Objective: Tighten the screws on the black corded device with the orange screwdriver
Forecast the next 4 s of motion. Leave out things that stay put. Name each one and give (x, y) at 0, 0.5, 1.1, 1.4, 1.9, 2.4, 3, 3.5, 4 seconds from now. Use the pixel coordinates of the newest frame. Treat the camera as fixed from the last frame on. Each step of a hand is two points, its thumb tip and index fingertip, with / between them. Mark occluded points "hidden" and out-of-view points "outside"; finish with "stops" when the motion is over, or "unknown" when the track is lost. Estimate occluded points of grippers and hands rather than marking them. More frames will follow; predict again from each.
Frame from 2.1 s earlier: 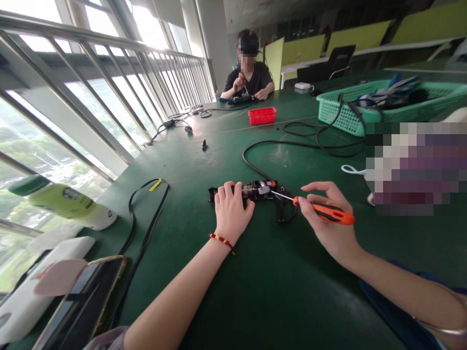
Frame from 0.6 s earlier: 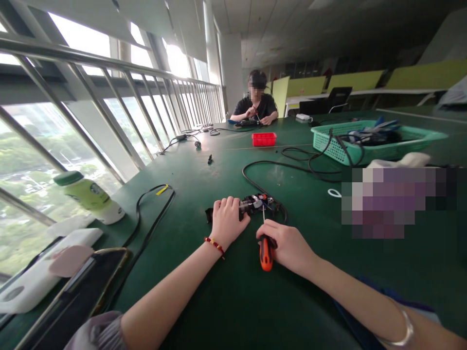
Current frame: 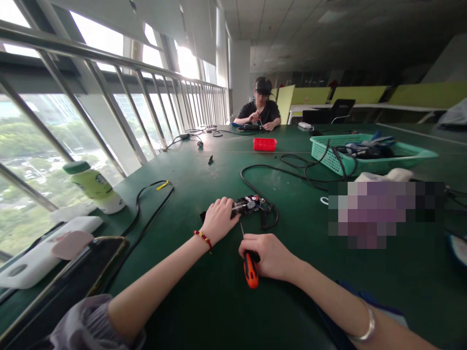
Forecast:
orange and black screwdriver: (249, 262) (251, 259) (252, 256) (255, 245) (257, 242) (257, 242) (257, 235) stops
black corded device: (240, 209) (185, 206) (149, 207) (144, 202) (191, 194) (242, 213) (249, 203) stops
small dark screw: hidden hidden hidden hidden hidden (187, 211) hidden hidden (172, 232)
small dark screw: hidden hidden hidden hidden hidden (192, 206) hidden hidden (174, 229)
left hand: (237, 215)/(234, 209) (193, 213)/(181, 220) (153, 212)/(143, 209) (148, 205)/(140, 202) (196, 199)/(193, 187) (240, 217)/(243, 205) (199, 209)/(201, 198) (174, 230)/(185, 226) (164, 233)/(175, 228)
right hand: (250, 262)/(244, 263) (251, 263)/(247, 261) (255, 259)/(247, 258) (252, 251)/(248, 250) (246, 253)/(247, 247) (245, 245)/(244, 243) (251, 240)/(246, 236) stops

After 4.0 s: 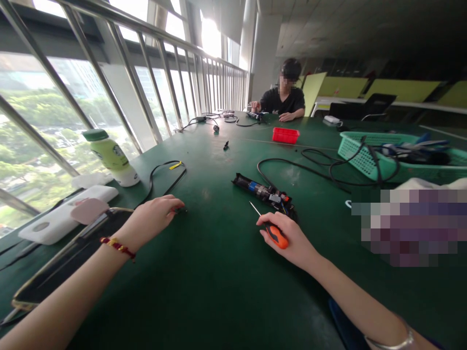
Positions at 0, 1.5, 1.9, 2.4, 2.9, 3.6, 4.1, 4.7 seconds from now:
orange and black screwdriver: (272, 229) (295, 204) (295, 204) (292, 207) (286, 212) stops
black corded device: (265, 193) (266, 194) (265, 193) (260, 197) (255, 199) stops
left hand: (175, 211)/(185, 208) (245, 231)/(246, 234) (257, 219)/(258, 223) (249, 205)/(251, 203) (251, 202)/(253, 201) (254, 201)/(258, 202) (255, 204)/(260, 202) (253, 199)/(255, 199)
right hand: (266, 233)/(259, 228) (285, 214)/(289, 193) (286, 214)/(288, 192) (282, 216)/(282, 196) (276, 219)/(274, 199) stops

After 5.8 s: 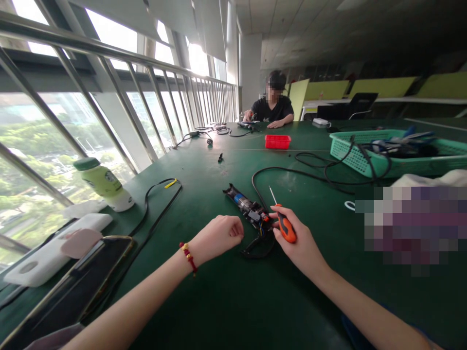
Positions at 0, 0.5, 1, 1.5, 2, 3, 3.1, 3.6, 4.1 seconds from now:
orange and black screwdriver: (283, 222) (285, 222) (294, 217) (292, 236) (293, 267) (292, 248) (290, 249) (289, 251) (292, 248)
left hand: (239, 237)/(242, 239) (251, 223)/(256, 222) (255, 222)/(260, 221) (256, 223)/(263, 222) (248, 229)/(262, 217) (249, 234)/(265, 224) (249, 233)/(265, 224) (251, 234)/(265, 224) (254, 241)/(270, 231)
right hand: (275, 231)/(270, 210) (275, 230)/(272, 210) (283, 225)/(287, 205) (281, 241)/(283, 227) (276, 258)/(273, 253) (279, 245)/(278, 242) (277, 248)/(277, 243) (278, 251)/(282, 241) (282, 249)/(287, 233)

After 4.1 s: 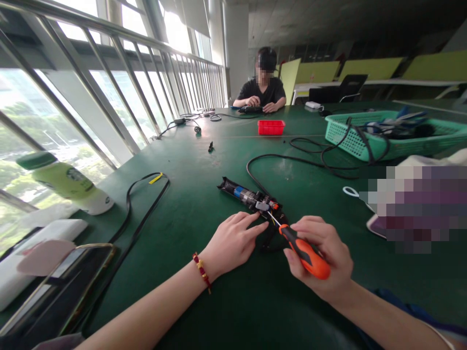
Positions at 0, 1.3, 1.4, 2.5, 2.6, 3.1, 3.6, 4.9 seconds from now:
orange and black screwdriver: (300, 248) (303, 245) (303, 245) (303, 229) (305, 239) (308, 237) (307, 228) (311, 230)
left hand: (253, 238)/(269, 225) (243, 224)/(250, 205) (242, 220)/(249, 199) (241, 219)/(247, 192) (241, 218)/(245, 193) (238, 214)/(241, 193) stops
right hand: (287, 248)/(294, 232) (289, 242)/(294, 226) (287, 242)/(292, 226) (296, 236)/(302, 219) (294, 235)/(299, 223) (294, 233)/(299, 220) (296, 231)/(303, 215) (295, 224)/(302, 212)

